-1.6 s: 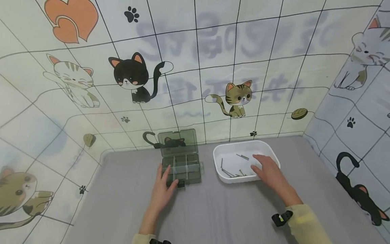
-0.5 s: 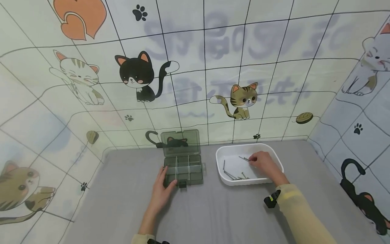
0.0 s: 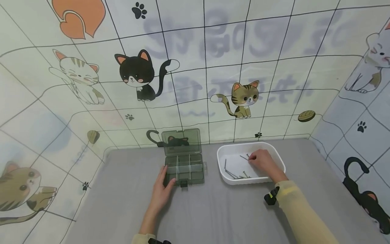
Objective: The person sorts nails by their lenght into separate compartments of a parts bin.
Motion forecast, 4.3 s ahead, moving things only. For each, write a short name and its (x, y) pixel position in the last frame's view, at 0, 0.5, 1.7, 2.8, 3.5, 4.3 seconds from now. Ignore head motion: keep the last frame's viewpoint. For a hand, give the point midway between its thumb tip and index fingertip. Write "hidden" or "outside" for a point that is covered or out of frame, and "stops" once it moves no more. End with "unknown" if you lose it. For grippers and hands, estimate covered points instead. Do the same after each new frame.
long silver nail: (245, 158) (245, 157) (243, 153) (231, 155) (206, 161) (196, 168)
right hand: (252, 162) (252, 161) (250, 159) (237, 158) (212, 163) (201, 168)

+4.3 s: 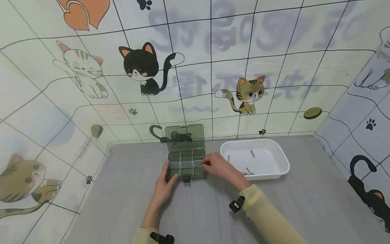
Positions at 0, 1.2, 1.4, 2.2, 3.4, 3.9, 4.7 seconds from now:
long silver nail: (233, 169) (233, 169) (233, 169) (233, 169) (233, 166) (232, 163) (226, 157)
right hand: (204, 165) (235, 158) (235, 161) (236, 168) (238, 167) (236, 164) (230, 159)

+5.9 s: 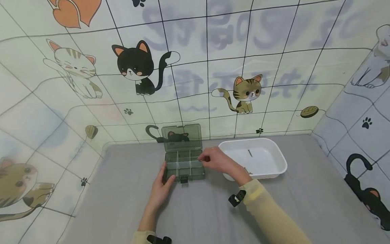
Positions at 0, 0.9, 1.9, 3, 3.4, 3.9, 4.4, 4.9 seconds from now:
long silver nail: (231, 170) (231, 170) (231, 170) (231, 170) (230, 169) (230, 168) (231, 167) (230, 162)
right hand: (204, 161) (203, 160) (228, 161) (232, 170) (233, 171) (234, 171) (234, 170) (233, 164)

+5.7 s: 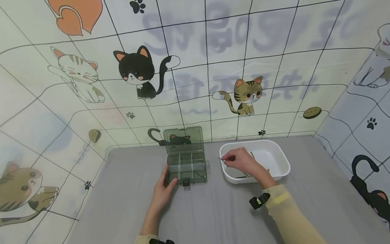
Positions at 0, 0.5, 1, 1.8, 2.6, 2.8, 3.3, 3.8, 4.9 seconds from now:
long silver nail: (222, 159) (213, 161) (205, 161) (195, 164) hidden hidden hidden hidden hidden
right hand: (226, 162) (217, 163) (209, 163) (200, 166) (213, 162) (219, 161) (227, 160) (233, 156) (228, 165)

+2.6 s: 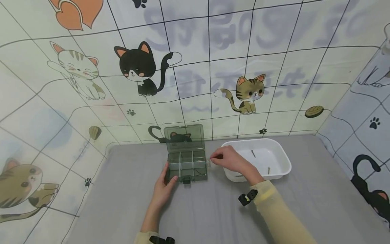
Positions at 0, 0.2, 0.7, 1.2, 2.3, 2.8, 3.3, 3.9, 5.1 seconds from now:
long silver nail: (229, 160) (229, 160) (229, 160) (229, 160) (228, 160) (229, 160) (229, 159) (231, 160) (215, 155)
right hand: (214, 160) (220, 159) (228, 159) (234, 155) (229, 164) (232, 164) (235, 163) (235, 163) (222, 159)

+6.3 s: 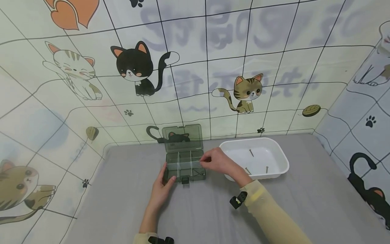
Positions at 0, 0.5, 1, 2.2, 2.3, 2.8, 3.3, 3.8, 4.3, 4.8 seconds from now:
right hand: (203, 164) (210, 159) (225, 156) (254, 159) (252, 162) (245, 172) (246, 176) (245, 174) stops

